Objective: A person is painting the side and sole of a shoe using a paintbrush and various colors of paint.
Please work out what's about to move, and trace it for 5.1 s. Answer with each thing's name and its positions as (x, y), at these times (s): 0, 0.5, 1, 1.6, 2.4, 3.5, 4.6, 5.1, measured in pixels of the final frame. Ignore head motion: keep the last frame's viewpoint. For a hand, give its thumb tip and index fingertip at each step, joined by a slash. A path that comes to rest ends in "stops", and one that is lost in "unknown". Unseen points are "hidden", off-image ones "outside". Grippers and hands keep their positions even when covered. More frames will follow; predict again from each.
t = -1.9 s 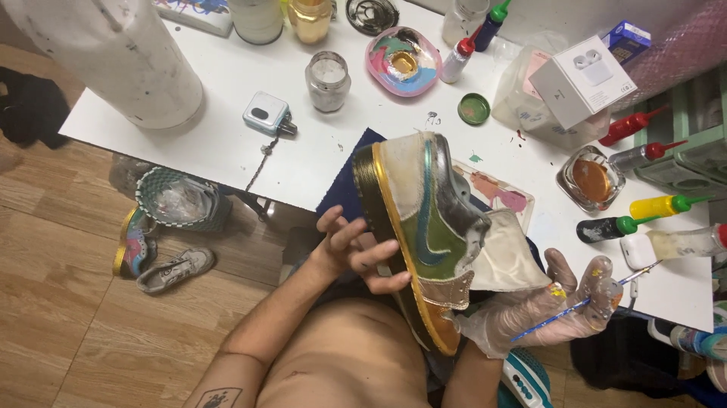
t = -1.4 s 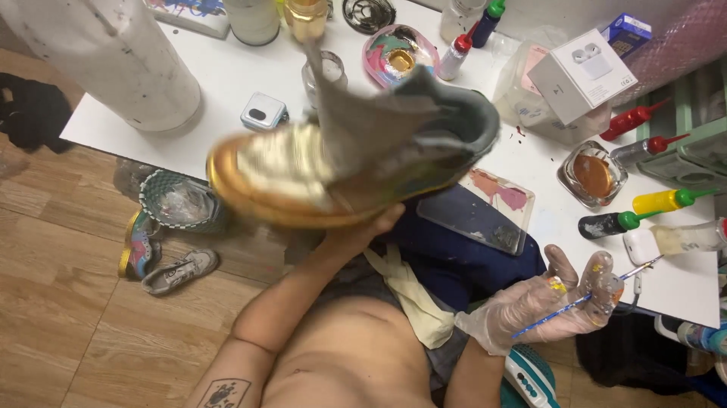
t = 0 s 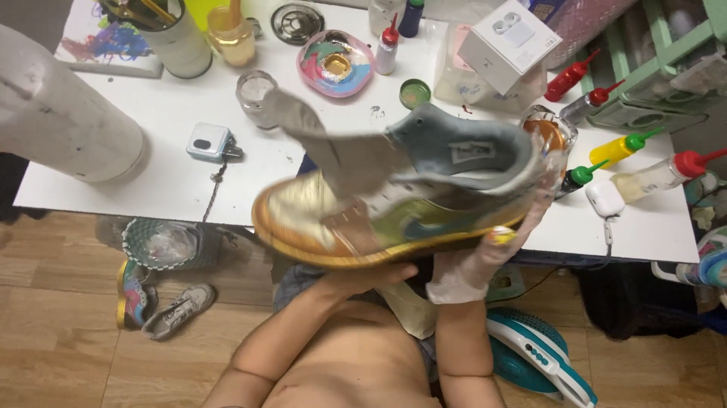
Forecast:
multicolored painted sneaker: (398, 198) (440, 276) (406, 246) (402, 240) (406, 239) (384, 192) (391, 258) (389, 268)
thin blue paintbrush: (538, 187) (479, 154) (549, 208) (543, 210) (538, 208) (540, 211) (535, 212) (535, 215)
left hand: (407, 271)/(413, 223) (383, 231)/(439, 245) (365, 238)/(390, 205) (363, 234)/(380, 199) (372, 241)/(373, 196) (369, 213)/(334, 176) (362, 238)/(396, 217) (355, 214)/(410, 207)
right hand: (487, 223)/(531, 165) (520, 213)/(539, 170) (511, 214)/(570, 185) (512, 217)/(565, 189) (511, 212)/(549, 195) (520, 195)/(549, 187) (521, 194)/(540, 190) (522, 195)/(538, 186)

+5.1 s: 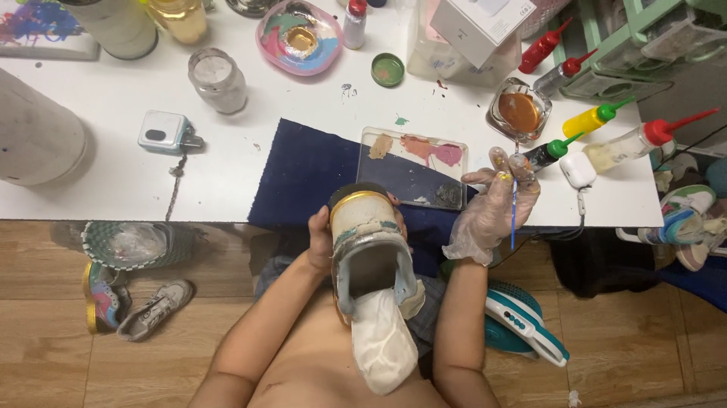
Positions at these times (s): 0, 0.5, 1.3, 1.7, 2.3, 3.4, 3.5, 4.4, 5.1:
thin blue paintbrush: (515, 195) (511, 187) (502, 187) (504, 188) (520, 190) (498, 236) (499, 236) (498, 235) (503, 239)
left hand: (331, 204)/(388, 193) (324, 202)/(387, 185) (339, 193)/(388, 187) (338, 191)/(387, 186) (345, 191)/(391, 183) (350, 201)/(392, 199) stops
right hand: (502, 175)/(517, 165) (494, 172)/(485, 170) (484, 174)/(478, 185) (490, 174)/(479, 186) (498, 176)/(484, 185) (475, 236)/(473, 236) (476, 238)/(475, 236) (475, 239)/(472, 235) (494, 247)/(482, 238)

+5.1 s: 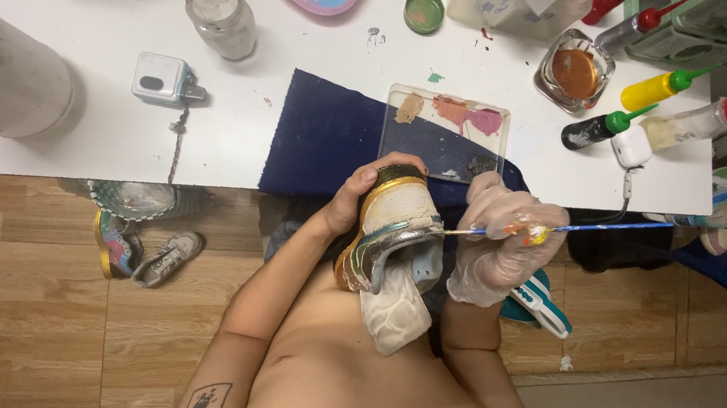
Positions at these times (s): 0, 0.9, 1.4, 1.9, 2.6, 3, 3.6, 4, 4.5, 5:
thin blue paintbrush: (552, 229) (550, 256) (560, 248) (537, 229) (533, 248) (535, 258) (541, 264) (545, 254) (573, 219) (558, 180)
right hand: (540, 237)/(525, 226) (524, 263)/(508, 245) (536, 261)/(528, 235) (538, 234)/(539, 215) (522, 247)/(527, 227) (521, 262)/(529, 241) (514, 265)/(531, 243) (530, 256)/(529, 239) (565, 206)/(559, 213) (531, 152)/(524, 162)

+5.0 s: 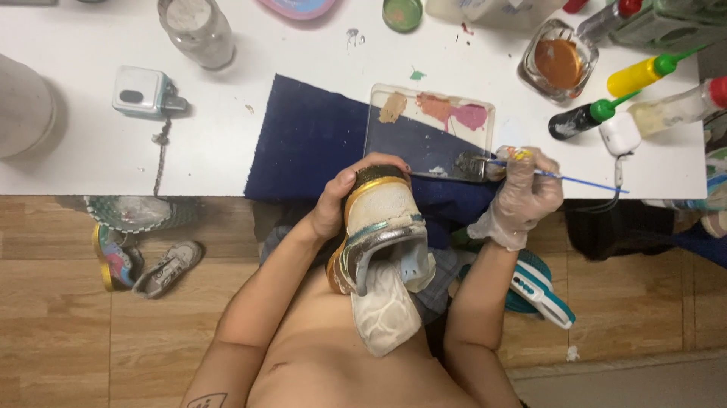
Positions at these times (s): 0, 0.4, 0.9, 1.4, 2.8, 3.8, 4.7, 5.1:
thin blue paintbrush: (545, 173) (547, 173) (535, 173) (545, 173) (521, 241) (523, 270) (523, 248) (523, 251)
right hand: (517, 146)/(511, 157) (518, 147)/(508, 160) (512, 143)/(503, 158) (528, 148)/(511, 157) (510, 248)/(495, 231) (496, 281)/(462, 266) (490, 269)/(470, 247) (491, 273)/(475, 248)

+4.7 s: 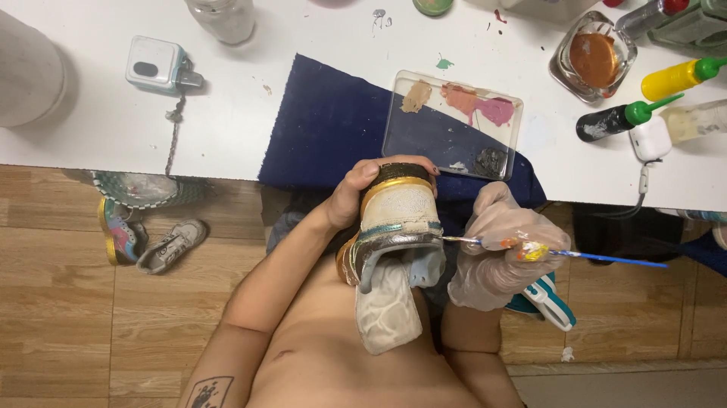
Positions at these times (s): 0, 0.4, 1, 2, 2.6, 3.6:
thin blue paintbrush: (550, 252) (548, 255) (544, 269) (547, 277) stops
right hand: (513, 272)/(492, 247) (513, 276)/(496, 249) (511, 281)/(499, 248) (516, 296)/(484, 272) (512, 279)/(474, 269) (513, 280)/(479, 269)

